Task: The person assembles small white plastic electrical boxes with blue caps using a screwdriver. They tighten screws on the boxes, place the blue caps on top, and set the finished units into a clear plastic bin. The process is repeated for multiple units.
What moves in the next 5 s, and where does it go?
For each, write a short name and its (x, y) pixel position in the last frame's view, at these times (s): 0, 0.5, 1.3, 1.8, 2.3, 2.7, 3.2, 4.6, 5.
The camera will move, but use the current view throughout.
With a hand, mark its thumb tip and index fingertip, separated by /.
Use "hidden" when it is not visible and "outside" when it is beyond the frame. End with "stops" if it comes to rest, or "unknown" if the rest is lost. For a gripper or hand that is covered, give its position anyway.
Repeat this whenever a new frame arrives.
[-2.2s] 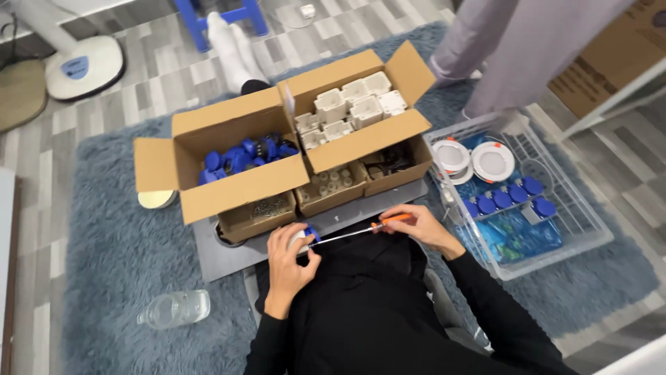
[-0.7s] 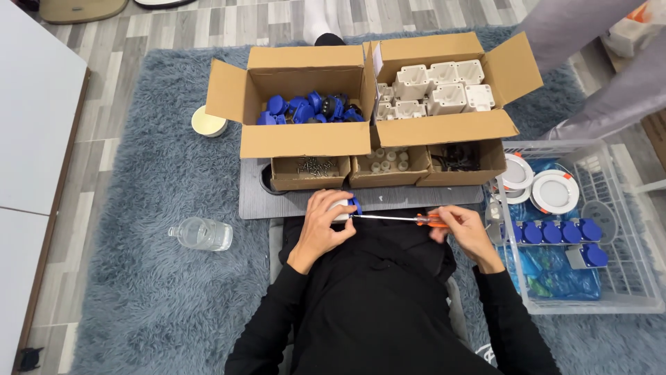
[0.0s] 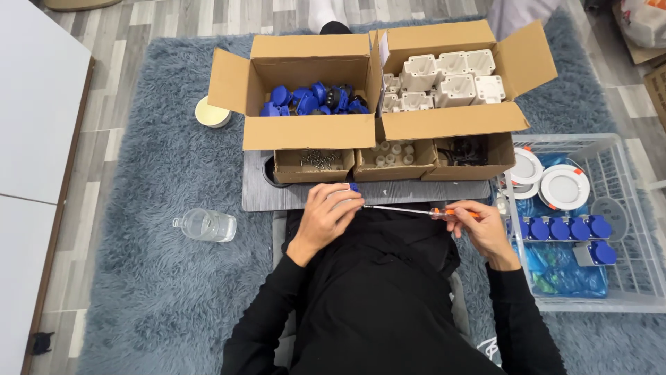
orange-handled screwdriver: (425, 211) (388, 233) (384, 238) (383, 238) (381, 238) (385, 231) (389, 235) (374, 237) (393, 237)
white plastic electrical box: (339, 198) (341, 200) (348, 197) (344, 197) (344, 195) (353, 196) stops
blue socket cap with black terminal: (354, 192) (358, 197) (359, 198) (353, 200) (351, 198) (356, 213) (372, 229) (336, 198) (323, 198)
left hand: (359, 203)/(364, 200) (320, 169)/(319, 168) (356, 219)/(366, 191) (358, 220)/(362, 192) (357, 217)/(361, 191) (369, 229)/(366, 210) (383, 243)/(376, 228) (327, 198)/(330, 184) (303, 188)/(326, 186)
right hand: (457, 207)/(447, 206) (416, 226)/(410, 224) (400, 244)/(395, 236) (400, 246)/(394, 235) (398, 245)/(393, 235) (402, 228)/(398, 217) (388, 211)/(377, 212) (396, 244)/(395, 231) (415, 250)/(411, 241)

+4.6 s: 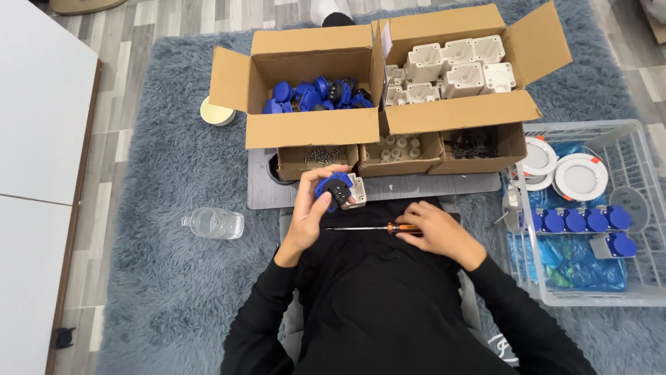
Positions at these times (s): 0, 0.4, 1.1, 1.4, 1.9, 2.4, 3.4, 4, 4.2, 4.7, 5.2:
orange-handled screwdriver: (379, 228) (397, 228) (399, 220) (399, 220) (392, 230) (385, 233) (386, 235) (385, 233) (385, 234) stops
blue socket cap with black terminal: (335, 192) (322, 192) (329, 199) (326, 201) (326, 204) (322, 203) (323, 200) (324, 199) (323, 200) (321, 200) (318, 196)
left hand: (326, 192)/(329, 177) (302, 182)/(326, 179) (344, 192)/(342, 191) (344, 192)/(340, 194) (342, 190)/(339, 201) (339, 187)/(335, 202) (338, 185)/(335, 197) (342, 186)/(336, 199) (340, 186)/(337, 198) (336, 185)/(335, 199) (335, 181)/(331, 193)
right hand: (401, 235)/(400, 222) (420, 241)/(415, 232) (414, 230)/(414, 222) (413, 230)/(414, 222) (412, 236)/(402, 239) (401, 243)/(393, 242) (405, 241)/(392, 247) (398, 248)/(395, 236) (403, 246)/(393, 248) (395, 246)/(389, 240) (397, 246)/(389, 248)

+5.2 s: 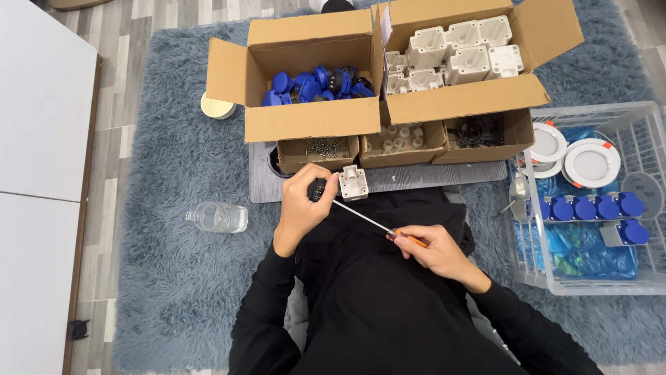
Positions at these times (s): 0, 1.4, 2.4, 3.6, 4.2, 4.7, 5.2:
blue socket cap with black terminal: (317, 190) (321, 189) (311, 188) (371, 222) (371, 230) (375, 225) (344, 198)
left hand: (335, 174)/(331, 186) (334, 171)/(334, 189) (324, 173)/(323, 182) (360, 200)/(381, 211) (361, 206)/(375, 232) (368, 217)/(387, 201) (344, 211)/(347, 179)
right hand: (400, 238)/(391, 241) (397, 241)/(384, 248) (399, 240)/(392, 229) (358, 235)/(363, 199) (387, 248)/(376, 217) (366, 231)/(374, 203) (407, 196)/(425, 166)

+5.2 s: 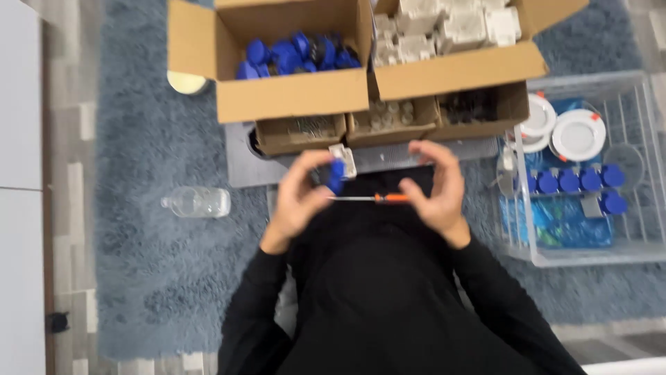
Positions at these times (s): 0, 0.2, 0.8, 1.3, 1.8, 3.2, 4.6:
white plastic electrical box: (344, 161) (344, 161) (344, 161) (344, 161) (362, 161) (353, 173) (353, 174)
blue socket cap with black terminal: (333, 176) (297, 135) (268, 49) stops
left hand: (334, 194)/(337, 159) (280, 132)/(297, 115) (281, 101)/(272, 84) (341, 187)/(317, 161) (367, 179)/(343, 145) (366, 184)/(349, 150) (367, 185)/(350, 153)
right hand: (400, 177)/(420, 145) (405, 167)/(408, 155) (384, 178)/(386, 163) (386, 172)/(383, 172) (405, 160)/(400, 157) (354, 158)/(351, 157) (355, 164)/(352, 162)

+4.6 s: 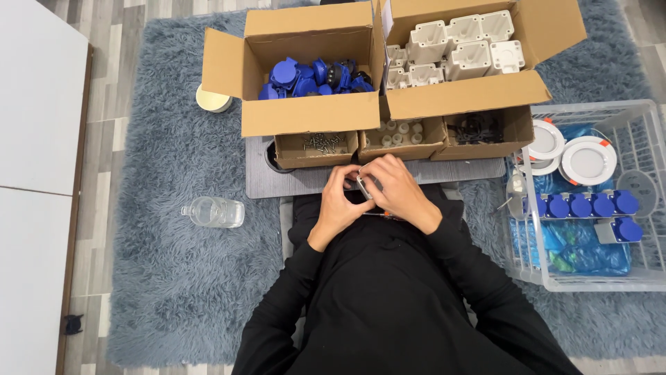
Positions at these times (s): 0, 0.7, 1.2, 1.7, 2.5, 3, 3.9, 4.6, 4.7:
left hand: (375, 199)/(360, 168) (380, 198)/(357, 173) (384, 204)/(373, 174) stops

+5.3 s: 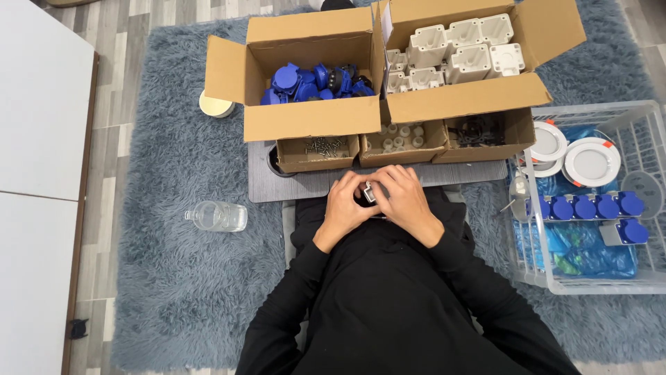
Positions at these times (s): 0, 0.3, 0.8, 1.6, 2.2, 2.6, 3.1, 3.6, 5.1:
white plastic electrical box: (369, 193) (370, 192) (370, 193) (371, 193) (375, 189) (383, 196) (382, 190) (373, 194) (379, 189)
right hand: (372, 182)/(369, 181) (372, 181)/(369, 181) (372, 182)/(369, 181) (373, 183)/(369, 182) (381, 188)/(377, 188) (387, 189)/(382, 188) (388, 182)/(386, 180) (372, 181)/(368, 178) (401, 184)/(401, 182)

